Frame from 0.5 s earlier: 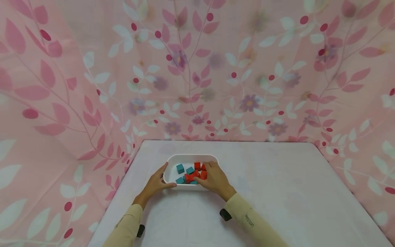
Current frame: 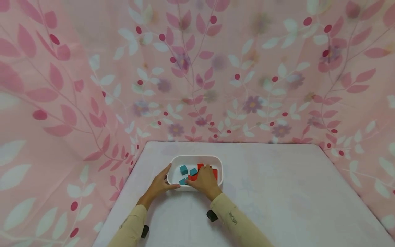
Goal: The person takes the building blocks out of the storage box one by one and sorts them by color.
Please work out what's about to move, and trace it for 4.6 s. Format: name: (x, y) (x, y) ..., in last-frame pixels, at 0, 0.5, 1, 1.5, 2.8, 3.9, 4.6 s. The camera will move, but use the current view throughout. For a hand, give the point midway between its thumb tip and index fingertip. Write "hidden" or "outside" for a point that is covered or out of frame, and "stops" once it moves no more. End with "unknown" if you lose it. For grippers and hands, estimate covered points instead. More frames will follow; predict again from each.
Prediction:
red arch block: (193, 177) (194, 176) (209, 166) (234, 165) (233, 174) stops
right hand: (192, 176) (193, 176) (206, 167) (231, 166) (232, 174) (205, 166) (199, 167)

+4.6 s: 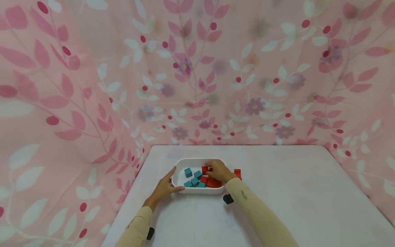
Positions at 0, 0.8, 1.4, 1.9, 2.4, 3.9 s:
red cube block: (205, 169) (205, 169) (216, 160) (236, 165) (244, 171) (243, 176)
right hand: (203, 169) (202, 169) (215, 161) (235, 166) (243, 171) (236, 170)

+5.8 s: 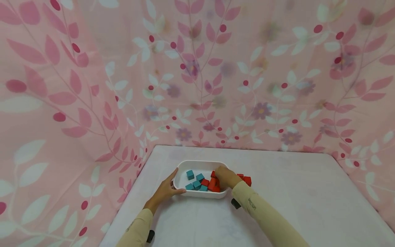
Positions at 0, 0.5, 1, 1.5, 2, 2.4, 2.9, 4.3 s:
red rectangular block: (218, 182) (217, 179) (225, 171) (241, 172) (254, 176) (254, 180) stops
right hand: (217, 185) (216, 183) (221, 174) (238, 174) (250, 178) (251, 183) (249, 185) (216, 171)

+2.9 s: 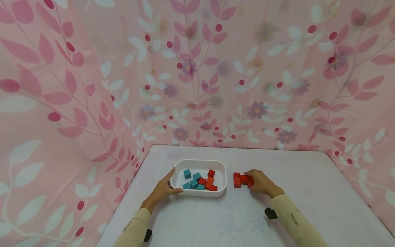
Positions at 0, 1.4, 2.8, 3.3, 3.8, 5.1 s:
red cube block: (212, 173) (212, 173) (210, 173) (211, 169) (224, 162) (260, 178)
right hand: (246, 183) (213, 170) (207, 177) (208, 172) (221, 164) (257, 180)

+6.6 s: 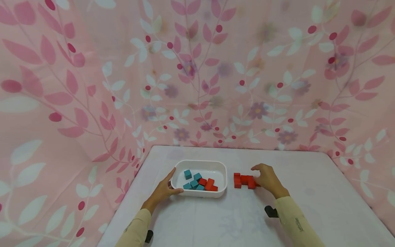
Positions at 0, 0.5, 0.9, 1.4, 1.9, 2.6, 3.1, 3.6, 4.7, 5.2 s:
red rectangular block: (209, 185) (209, 185) (209, 185) (210, 183) (208, 183) (212, 177) (231, 170) (253, 174) (264, 181) (262, 179)
right hand: (251, 175) (222, 174) (210, 181) (205, 186) (205, 187) (209, 180) (227, 172) (250, 176) (261, 185) (258, 181)

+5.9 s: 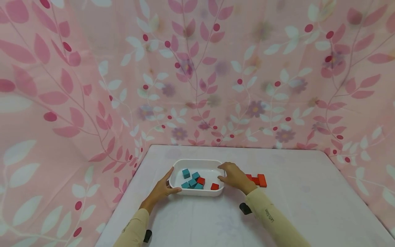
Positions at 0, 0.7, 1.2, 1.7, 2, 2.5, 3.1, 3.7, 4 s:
red cube block: (215, 187) hidden hidden (213, 183) (214, 178) (223, 171) (249, 168) (268, 175) (270, 177)
right hand: (217, 174) (207, 185) (208, 188) (208, 186) (209, 182) (220, 172) (247, 169) (266, 176) (269, 179)

